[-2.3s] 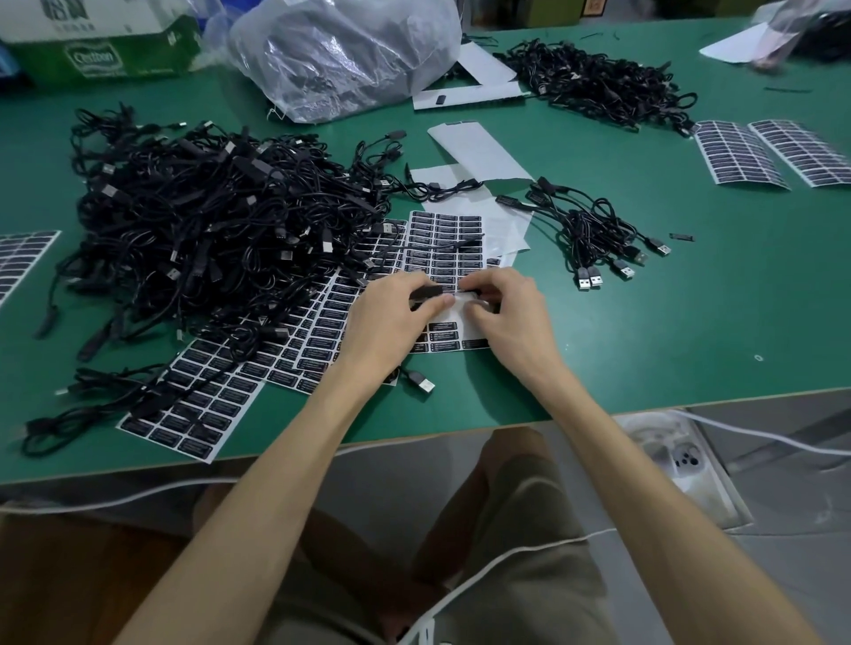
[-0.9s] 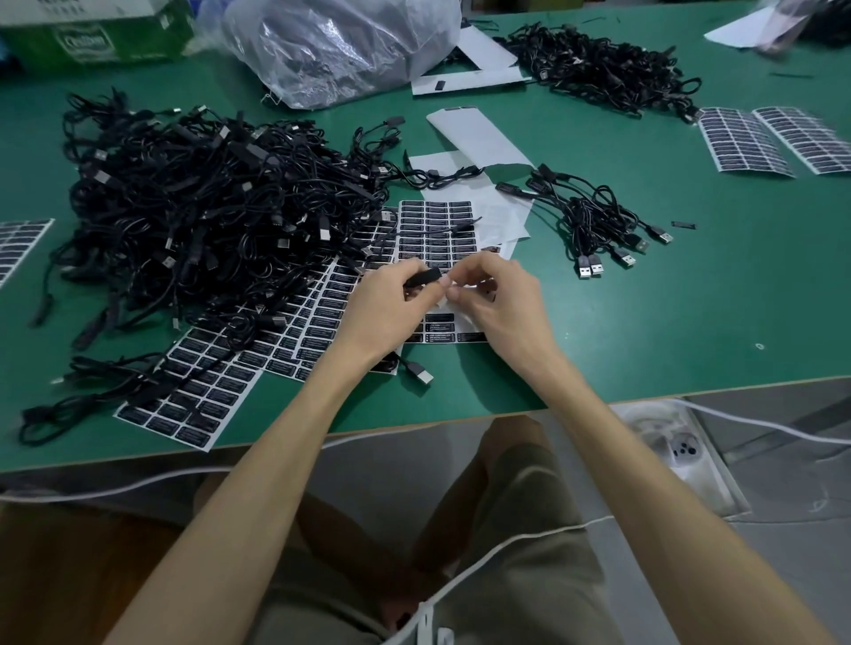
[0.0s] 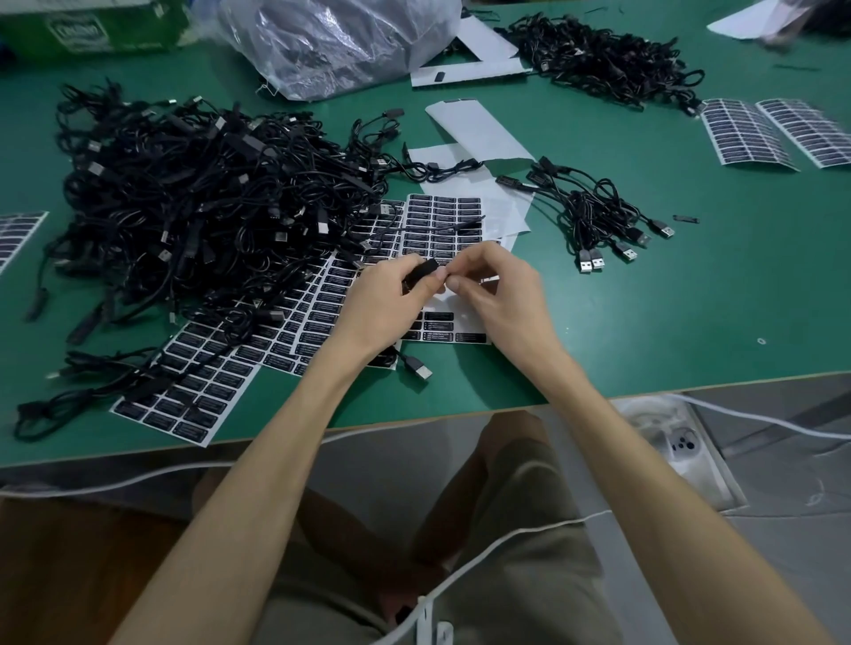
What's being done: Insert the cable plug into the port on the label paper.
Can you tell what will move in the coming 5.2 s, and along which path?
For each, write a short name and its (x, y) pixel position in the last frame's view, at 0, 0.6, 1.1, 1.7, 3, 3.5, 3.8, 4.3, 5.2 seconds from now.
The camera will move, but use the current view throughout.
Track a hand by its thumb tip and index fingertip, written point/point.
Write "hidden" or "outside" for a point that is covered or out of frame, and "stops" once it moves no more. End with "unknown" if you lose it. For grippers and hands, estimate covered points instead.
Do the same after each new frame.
black USB cable: (391, 346) (387, 346) (386, 349) (387, 359) stops
left hand: (444, 267)/(435, 290) (417, 254)/(425, 260) (410, 264)/(416, 255) (437, 278)/(440, 269) stops
right hand: (453, 281)/(451, 275) (469, 265)/(470, 265) (472, 270)/(474, 264) (468, 273)/(470, 267) stops

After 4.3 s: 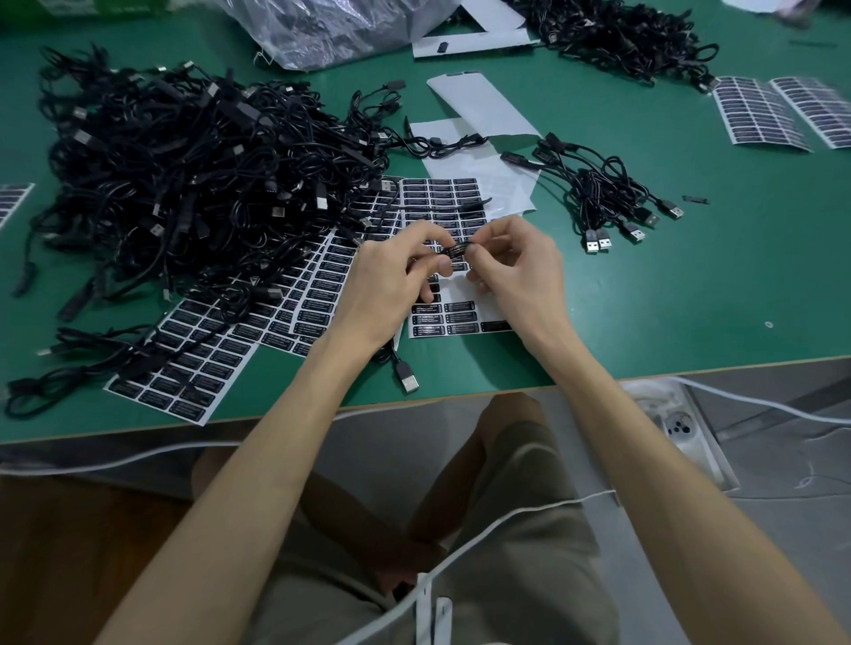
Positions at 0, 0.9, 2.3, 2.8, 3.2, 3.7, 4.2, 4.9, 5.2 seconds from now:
black USB cable: (387, 346) (387, 344) (387, 345) (387, 346) (385, 345) (383, 345) (384, 336) (419, 291) (454, 283)
left hand: (441, 256)/(452, 244) (440, 256)/(448, 243) (442, 257)/(450, 244) (440, 256)/(448, 243) (434, 256)/(444, 245) (438, 245)/(440, 252) (441, 249)/(444, 260) (434, 240)/(441, 254) (416, 227)/(418, 228)
right hand: (475, 250)/(475, 247) (472, 253)/(472, 249) (473, 252)/(473, 249) (470, 252)/(473, 251) (466, 252)/(484, 239) (473, 234)/(468, 259) (469, 236)/(466, 253) (460, 238)/(457, 249) (444, 255)/(446, 249)

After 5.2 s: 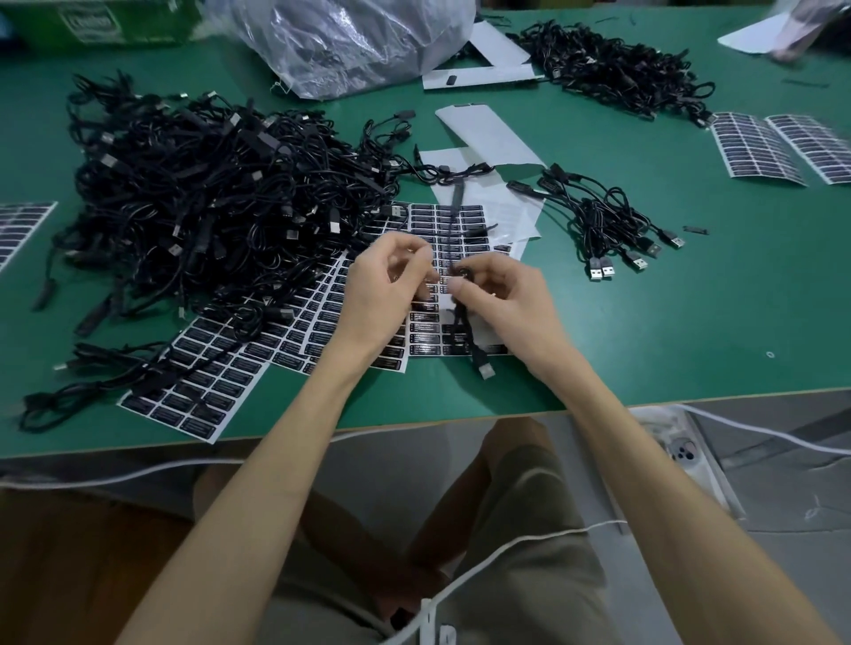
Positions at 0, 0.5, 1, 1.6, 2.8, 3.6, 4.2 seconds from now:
black USB cable: (463, 309) (518, 248) (544, 238) (577, 250) stops
black USB cable: hidden hidden hidden hidden (361, 233) (322, 124) (402, 224)
partly used sheet of black labels: (451, 279) (475, 270) (465, 266) stops
left hand: (425, 252)/(427, 253) (380, 267)/(377, 254) (386, 256)/(386, 244) (382, 236)/(393, 229) (338, 217)/(340, 232) (347, 245)/(359, 229) (362, 222)/(370, 191)
right hand: (453, 280)/(454, 274) (513, 248)/(516, 228) (511, 255)/(520, 237) (470, 229)/(461, 241) (369, 223)/(374, 244) (380, 110)/(373, 108) (456, 229)/(442, 215)

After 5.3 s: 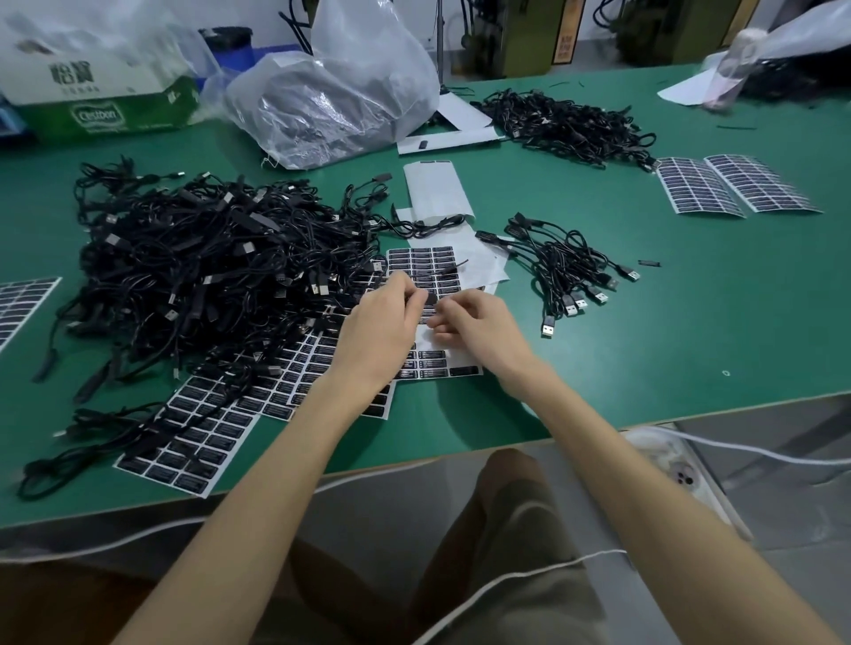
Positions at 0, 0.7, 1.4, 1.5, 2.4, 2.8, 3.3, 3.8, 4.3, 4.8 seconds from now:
black USB cable: (424, 306) (411, 305) (416, 320) (415, 320) (419, 306) (417, 300) (410, 324) (407, 291) (411, 303) (409, 303)
small black label sticker: hidden hidden hidden hidden hidden hidden hidden (442, 291) (447, 308) (454, 299)
left hand: (421, 289)/(412, 304) (397, 295)/(398, 312) (437, 311)/(437, 307) (438, 308)/(438, 308) (450, 306)/(446, 312) (448, 304)/(443, 312) (449, 307)/(441, 313) (432, 283)/(432, 300) (440, 298)/(441, 312) (441, 284)/(443, 316)
right hand: (446, 302)/(438, 312) (436, 330)/(448, 301) (441, 326)/(453, 293) (444, 324)/(454, 291) (448, 326)/(452, 297) (450, 325)/(451, 297) (447, 324)/(451, 295) (448, 316)/(453, 287) (456, 315)/(453, 310) (472, 303)/(462, 298)

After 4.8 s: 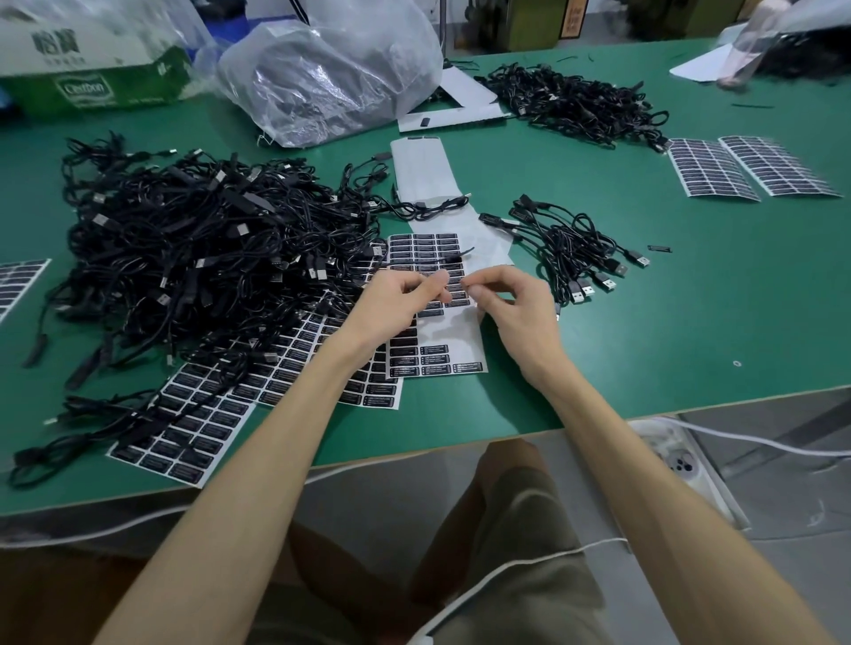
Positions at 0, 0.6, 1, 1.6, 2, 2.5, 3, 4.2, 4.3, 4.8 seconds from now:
black USB cable: (410, 289) (407, 293) (424, 294) (434, 300) stops
small black label sticker: (456, 285) (456, 286) (449, 293) (446, 300) stops
left hand: (443, 269)/(445, 302) (421, 291)/(438, 278) (421, 303)/(437, 289) (425, 307)/(438, 295) (414, 302)/(438, 294) (417, 306)/(442, 294) (421, 306)/(444, 294) (420, 307)/(442, 293) (420, 307)/(442, 295) (430, 301)/(442, 294)
right hand: (475, 289)/(465, 283) (476, 289)/(470, 281) (463, 294)/(462, 291) stops

